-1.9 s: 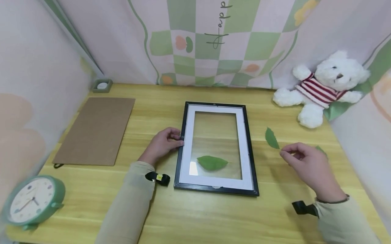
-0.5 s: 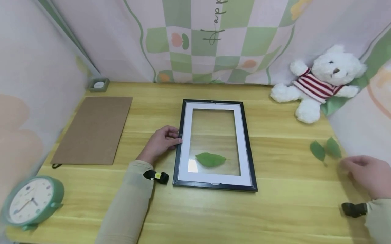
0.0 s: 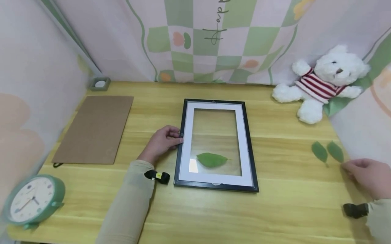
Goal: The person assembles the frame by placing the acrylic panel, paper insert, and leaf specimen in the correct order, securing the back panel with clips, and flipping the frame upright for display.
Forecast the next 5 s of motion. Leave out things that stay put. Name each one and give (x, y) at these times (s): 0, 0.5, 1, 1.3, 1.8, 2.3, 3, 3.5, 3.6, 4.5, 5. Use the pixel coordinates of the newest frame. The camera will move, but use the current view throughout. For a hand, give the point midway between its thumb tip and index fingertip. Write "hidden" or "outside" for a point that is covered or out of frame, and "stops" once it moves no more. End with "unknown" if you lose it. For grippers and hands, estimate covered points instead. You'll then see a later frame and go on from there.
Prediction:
large light green leaf: (212, 160) (212, 160) (212, 160) (212, 160) (212, 160) (211, 159) (222, 150) (248, 141) (253, 139) (297, 144) (301, 148)

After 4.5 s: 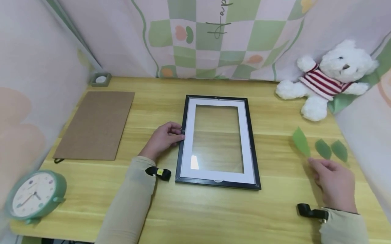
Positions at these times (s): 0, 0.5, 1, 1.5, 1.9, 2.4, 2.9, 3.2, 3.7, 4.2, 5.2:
white paper mat insert: (218, 141) (218, 141) (218, 141) (218, 141) (218, 141) (215, 130) (213, 128) (213, 129) (213, 127) (213, 125) (222, 115)
clear acrylic panel: (218, 141) (218, 141) (218, 141) (218, 141) (218, 141) (215, 130) stops
black picture frame: (218, 142) (218, 142) (218, 142) (218, 142) (217, 142) (215, 131) (214, 129) stops
left hand: (192, 133) (191, 132) (191, 133) (191, 133) (191, 132) (190, 124) (190, 123) (192, 126) (192, 127) (192, 125) (195, 124)
right hand: (315, 160) (323, 160) (321, 157) (287, 141) (259, 132) (256, 122) (248, 128) (247, 129) (246, 130) (248, 125) (258, 122)

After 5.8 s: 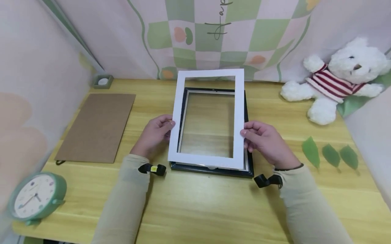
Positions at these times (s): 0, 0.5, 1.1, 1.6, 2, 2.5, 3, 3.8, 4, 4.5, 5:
white paper mat insert: (207, 118) (190, 115) (160, 109) (156, 113) (161, 120) (163, 118) (164, 115) (161, 111) stops
clear acrylic panel: (213, 131) (213, 131) (213, 130) (225, 129) (228, 128) stops
black picture frame: (213, 131) (213, 131) (213, 131) (225, 130) stops
left hand: (184, 121) (168, 116) (140, 113) (135, 115) (145, 115) (152, 121) (153, 118) (153, 114) (153, 113) (190, 119) (201, 127)
right hand: (249, 131) (247, 134) (252, 132) (264, 130) (267, 131) (269, 132) (269, 132) (268, 131) (268, 131) (267, 133) (265, 135)

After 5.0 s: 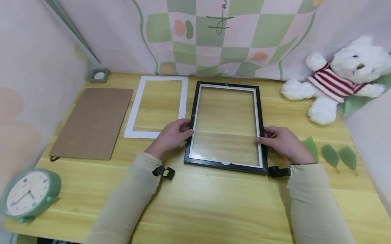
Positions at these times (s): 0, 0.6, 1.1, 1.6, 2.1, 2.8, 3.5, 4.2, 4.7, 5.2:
clear acrylic panel: (227, 125) (227, 115) (214, 117) (212, 116) (214, 116) (214, 115) (217, 114) (242, 122) (285, 138) (266, 136)
black picture frame: (227, 127) (227, 117) (214, 118) (212, 117) (214, 118) (214, 118) (213, 115) (200, 107) (174, 90) (145, 79)
left hand: (200, 124) (192, 114) (186, 108) (182, 105) (188, 106) (190, 109) (178, 100) (167, 98) (138, 90) (110, 89)
right hand: (266, 134) (269, 123) (259, 123) (257, 123) (259, 122) (259, 120) (257, 130) (291, 136) (337, 148) (300, 155)

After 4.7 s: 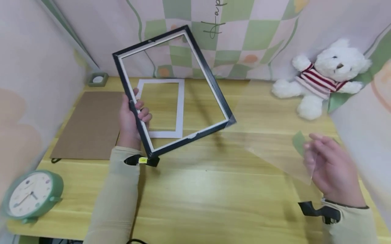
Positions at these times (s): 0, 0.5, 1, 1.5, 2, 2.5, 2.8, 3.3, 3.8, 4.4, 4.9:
clear acrylic panel: (275, 132) (258, 131) (240, 125) (240, 125) (239, 123) (233, 111) (231, 109) stops
black picture frame: (172, 90) (145, 80) (143, 81) (144, 82) (144, 82) (146, 83) (148, 84) (151, 85) (157, 87) (186, 101) (216, 119)
left hand: (138, 91) (112, 90) (108, 89) (109, 89) (109, 89) (112, 89) (114, 89) (117, 89) (124, 89) (151, 92) (180, 100)
right hand: (320, 139) (289, 147) (251, 151) (255, 153) (246, 142) (242, 128) (240, 125) (239, 124) (241, 119) (248, 118) (268, 106)

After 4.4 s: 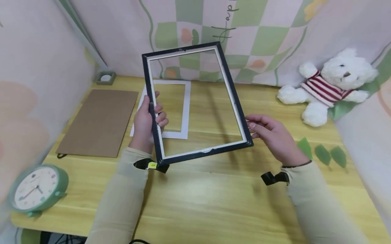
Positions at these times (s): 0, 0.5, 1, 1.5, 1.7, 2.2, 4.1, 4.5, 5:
black picture frame: (194, 102) (224, 121) (235, 133) (236, 135) (239, 136) (253, 116) (232, 119) (234, 137) (237, 143)
left hand: (161, 92) (189, 101) (200, 107) (202, 109) (205, 112) (199, 108) (180, 110) (186, 114) (192, 119)
right hand: (255, 121) (275, 110) (279, 87) (283, 90) (288, 90) (318, 90) unknown

